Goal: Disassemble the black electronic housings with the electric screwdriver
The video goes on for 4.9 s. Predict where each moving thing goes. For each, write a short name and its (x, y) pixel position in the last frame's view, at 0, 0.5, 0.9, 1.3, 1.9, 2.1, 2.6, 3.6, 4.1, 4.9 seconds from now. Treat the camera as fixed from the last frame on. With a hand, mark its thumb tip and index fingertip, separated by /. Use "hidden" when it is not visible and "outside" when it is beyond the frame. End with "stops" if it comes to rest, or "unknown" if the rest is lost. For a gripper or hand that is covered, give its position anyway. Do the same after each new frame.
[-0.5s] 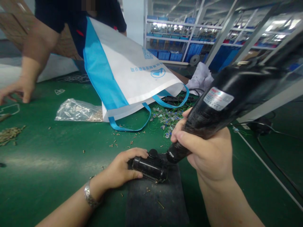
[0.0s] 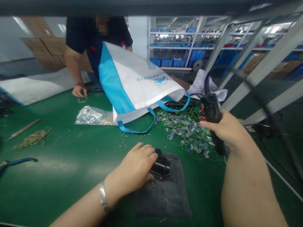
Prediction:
black electric screwdriver: (214, 120) (230, 150) stops
black electronic housing: (159, 165) (150, 146) (149, 149) (150, 148) (144, 142) (149, 145) (142, 142) (142, 143) (145, 137) (143, 136)
white cover with circuit board: hidden (162, 148) (160, 147) (160, 146) (154, 143) (160, 146) (162, 152) (160, 156) (158, 154) (158, 153)
thin white gasket: hidden hidden hidden hidden hidden hidden hidden (165, 138) (161, 160) (159, 164)
left hand: (151, 172)/(156, 161) (150, 156)/(147, 145) (148, 156)/(146, 148) (149, 156)/(147, 148) (148, 149)/(143, 142) (152, 153)/(148, 144) (142, 143)/(143, 139) (142, 145)/(141, 140) (146, 154)/(152, 148) (153, 162)/(143, 160)
right hand: (200, 123)/(208, 119) (191, 136)/(188, 132) (162, 155)/(163, 150) (165, 149)/(167, 156) (184, 134)/(192, 122) (155, 155)/(162, 131) (159, 161)/(162, 142) (179, 134)/(182, 141) (165, 154)/(167, 152) (163, 157)/(165, 153)

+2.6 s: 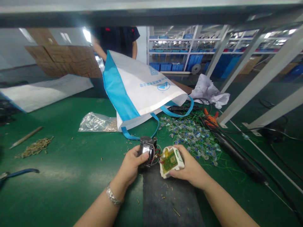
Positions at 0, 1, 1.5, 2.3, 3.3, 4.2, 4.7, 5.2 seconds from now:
black electric screwdriver: (240, 158) (240, 158) (240, 158) (240, 158) (240, 158) (240, 158) (235, 151) (254, 136)
black electronic housing: (148, 150) (148, 152) (152, 145) (149, 144) stops
white cover with circuit board: (171, 161) (169, 166) (167, 164) (165, 162) (166, 161) (156, 166) (156, 166) (157, 164)
thin white gasket: hidden (175, 147) (170, 171) (168, 174) (173, 170) (166, 197) (52, 149) (52, 149)
left hand: (150, 153)/(150, 147) (150, 155)/(148, 148) (154, 164)/(160, 157) (161, 171)/(149, 170) (165, 170)/(161, 159) (173, 191)/(170, 188) (93, 149)/(81, 136) (157, 172)/(152, 154)
right hand: (170, 171)/(170, 150) (189, 143)/(191, 149) (175, 164)/(176, 161) (172, 167)/(174, 162) (182, 156)/(182, 158) (175, 184)/(173, 184) (227, 148)/(230, 145) (238, 140)/(247, 137)

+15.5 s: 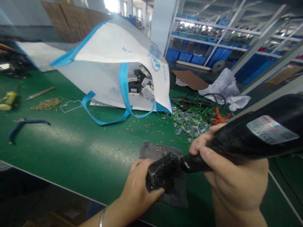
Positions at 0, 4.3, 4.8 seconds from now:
black electric screwdriver: (246, 137) (161, 129) (205, 141)
black electronic housing: (162, 170) (157, 164) (166, 164)
left hand: (157, 185)/(155, 164) (155, 184)/(156, 167) (162, 178)/(162, 151)
right hand: (199, 145)/(212, 132) (161, 123)/(173, 111) unknown

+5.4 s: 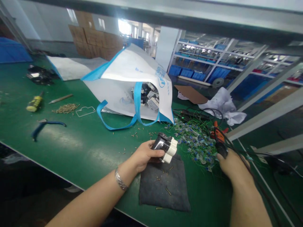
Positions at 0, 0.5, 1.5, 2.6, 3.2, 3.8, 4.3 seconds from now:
black electric screwdriver: (227, 159) (232, 171) stops
black electronic housing: (161, 146) (162, 145) (157, 149) (153, 138) (153, 141) (159, 148) (155, 150)
white cover with circuit board: (170, 151) (174, 149) (168, 159) (164, 149) (174, 141) (177, 145) (173, 142)
thin white gasket: hidden hidden hidden hidden hidden (168, 138) (168, 131)
left hand: (165, 152)/(163, 144) (161, 145)/(163, 141) (157, 144)/(159, 145) (153, 138)/(153, 134) (152, 138)/(153, 138) (168, 140)/(169, 143) (159, 130)/(160, 131)
right hand: (214, 149)/(219, 152) (170, 152)/(176, 137) (168, 137)/(163, 134) (175, 157)/(173, 154) (177, 140)/(177, 140) (179, 143)/(177, 142) (183, 144)/(176, 140)

